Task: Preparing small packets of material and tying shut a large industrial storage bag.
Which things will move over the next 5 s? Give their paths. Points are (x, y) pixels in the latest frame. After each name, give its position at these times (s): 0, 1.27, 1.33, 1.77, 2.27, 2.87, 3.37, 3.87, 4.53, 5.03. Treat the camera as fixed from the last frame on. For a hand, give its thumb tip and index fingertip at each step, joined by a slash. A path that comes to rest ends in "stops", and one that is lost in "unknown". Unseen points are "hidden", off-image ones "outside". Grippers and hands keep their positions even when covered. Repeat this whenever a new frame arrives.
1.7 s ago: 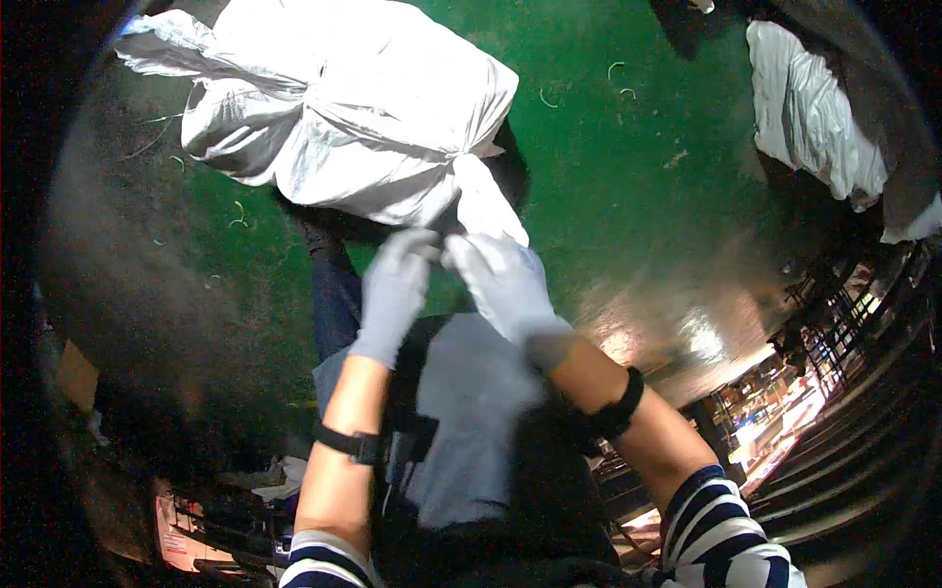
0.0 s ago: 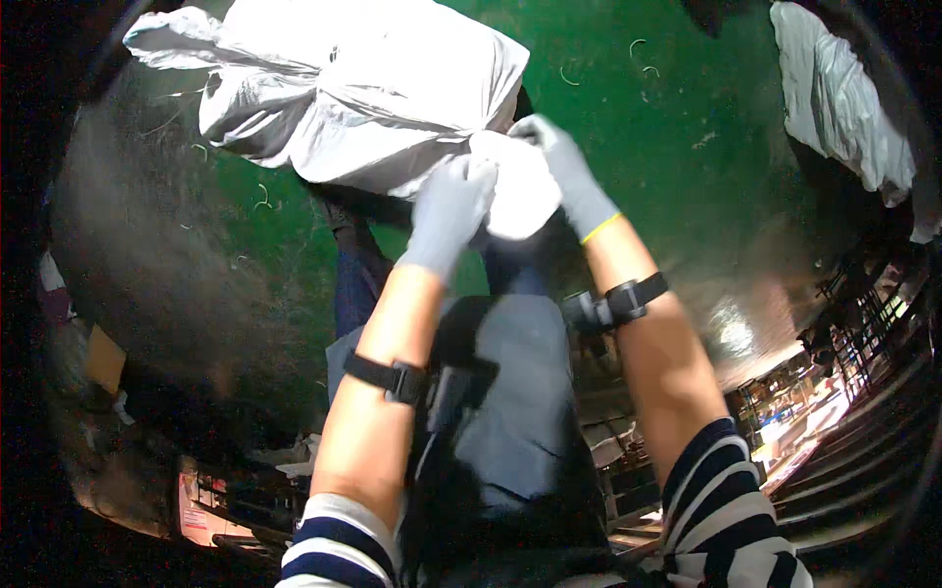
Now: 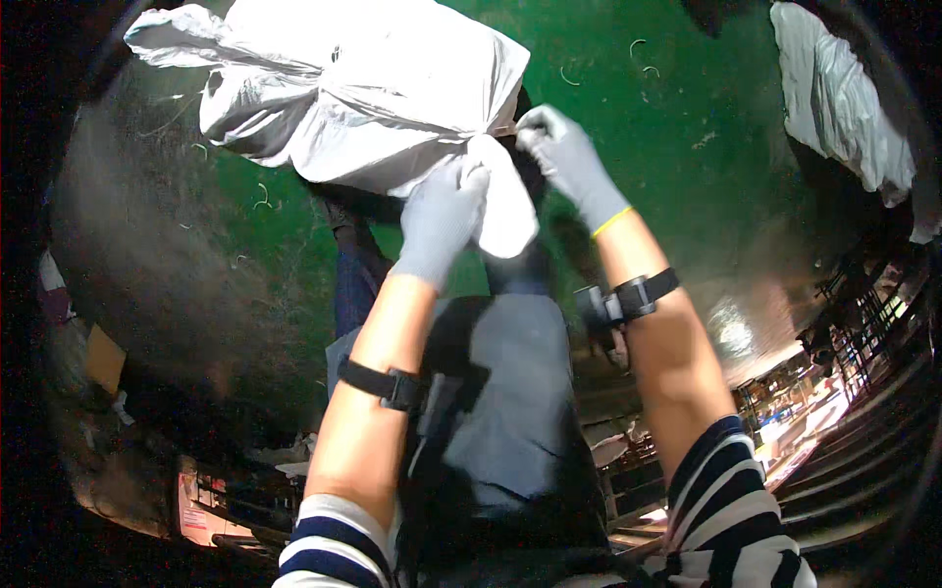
white woven sack: (365, 96) (347, 97) (352, 95) (343, 100) (348, 86) (351, 69) (336, 95) (341, 82) stops
thin tie wire: (500, 134) (477, 129) (472, 126) (466, 145) (459, 167) (452, 192) (547, 104) (448, 216) (537, 13) (468, 329)
left hand: (490, 176)/(475, 168) (487, 215)/(505, 197) (519, 230)/(536, 212) (426, 150)/(450, 120) (479, 166)/(498, 150) (403, 113)/(428, 86) (449, 233)/(466, 194) (443, 154)/(459, 106) (430, 217)/(452, 193) (420, 258)/(449, 235)
right hand: (512, 135)/(507, 129) (531, 67)/(523, 70) (481, 65)/(479, 68) (482, 182)/(470, 169) (554, 135)/(554, 142) (485, 196)/(472, 200) (634, 57)/(634, 60) (472, 239)/(468, 240) outside (557, 350)/(547, 346)

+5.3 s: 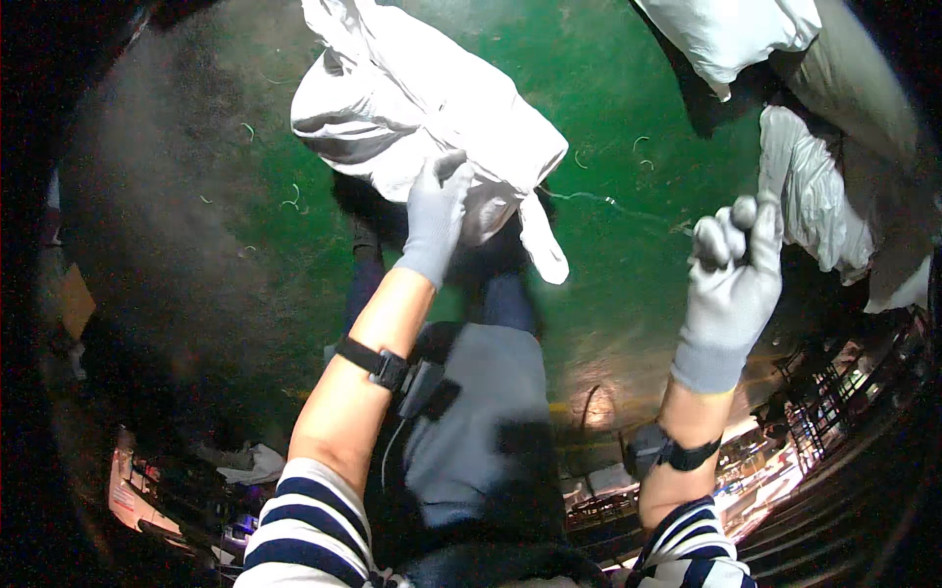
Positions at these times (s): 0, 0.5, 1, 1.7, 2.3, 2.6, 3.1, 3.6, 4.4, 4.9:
thin tie wire: (611, 203) (484, 276) (467, 210) (446, 124) (365, 239) (394, 248) (429, 237) (435, 123) (372, 268) (433, 136)
left hand: (465, 168)/(461, 161) (424, 154)/(423, 149) (434, 173)/(448, 156) (392, 160)/(395, 148) (446, 209)/(468, 184) (380, 177)/(418, 178) (366, 205)/(389, 202) (410, 235)/(414, 236) (365, 171)/(395, 177) (403, 141)/(413, 135)
right hand: (773, 211)/(768, 198) (446, 412)/(452, 416) (504, 186)/(486, 176) (505, 140)/(519, 141) (365, 260)/(379, 249) (402, 290)/(405, 269) (460, 156)/(451, 153) (445, 45)/(450, 32) (360, 358)/(362, 350) (445, 151)/(459, 144)

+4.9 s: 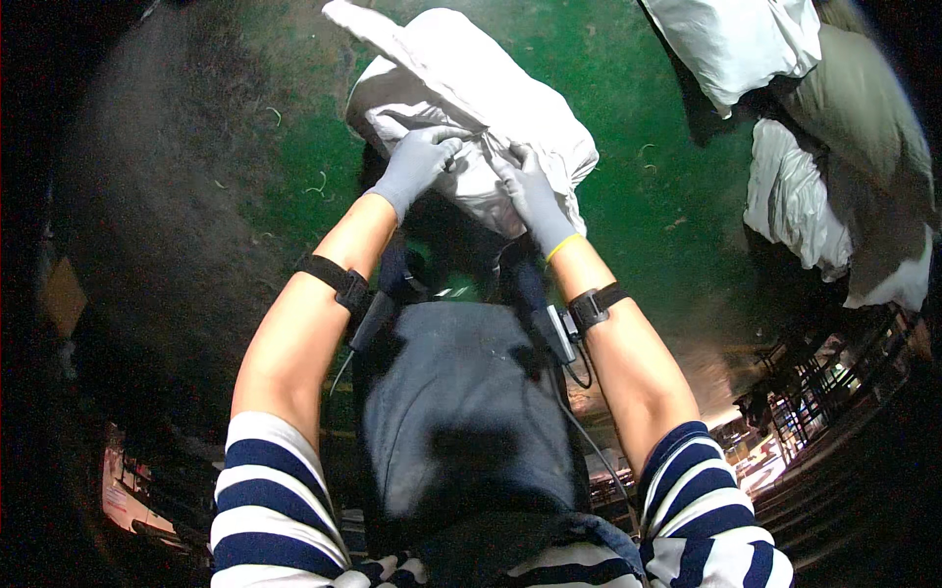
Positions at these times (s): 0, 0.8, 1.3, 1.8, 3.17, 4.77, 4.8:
thin tie wire: (483, 143) (453, 163) (470, 264) (442, 212) hidden hidden hidden
left hand: (456, 145)/(462, 140) (458, 179)/(473, 160) (434, 188)/(446, 193) (414, 228)/(429, 220) (670, 396)/(677, 379) (714, 542)/(702, 526) (722, 537)/(704, 522)
right hand: (497, 158)/(504, 151) (437, 213)/(444, 197) (508, 160)/(523, 144) (587, 156)/(585, 153) (644, 495)/(634, 483) (779, 558)/(772, 558) (785, 555)/(780, 556)

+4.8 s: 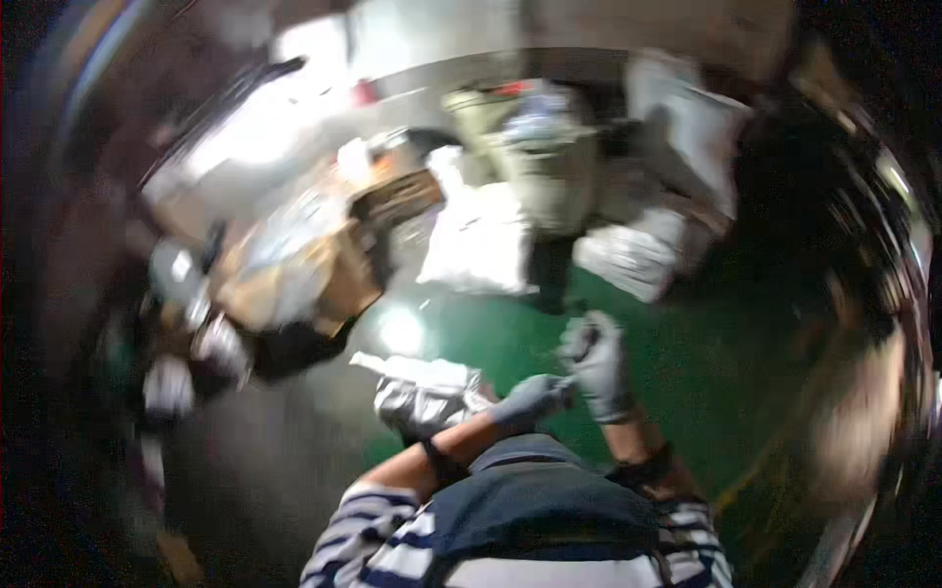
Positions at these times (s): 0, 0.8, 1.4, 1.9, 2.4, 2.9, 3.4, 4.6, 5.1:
thin tie wire: hidden hidden hidden hidden hidden (155, 391) hidden (81, 168) (85, 170)
left hand: (570, 386)/(565, 400) (490, 409)/(488, 403) (391, 408)/(384, 402) (312, 486)/(312, 479) (242, 445)/(246, 445) (178, 413)/(182, 410) (127, 303)/(127, 298) (77, 169)/(77, 165) (82, 175)/(80, 168)
right hand: (594, 321)/(586, 328) (459, 395)/(452, 390) (376, 378)/(378, 384) (267, 462)/(262, 454) (256, 432)/(261, 439) (155, 384)/(155, 389) (139, 319)/(140, 324) (164, 348)/(168, 348) (166, 347)/(170, 346)

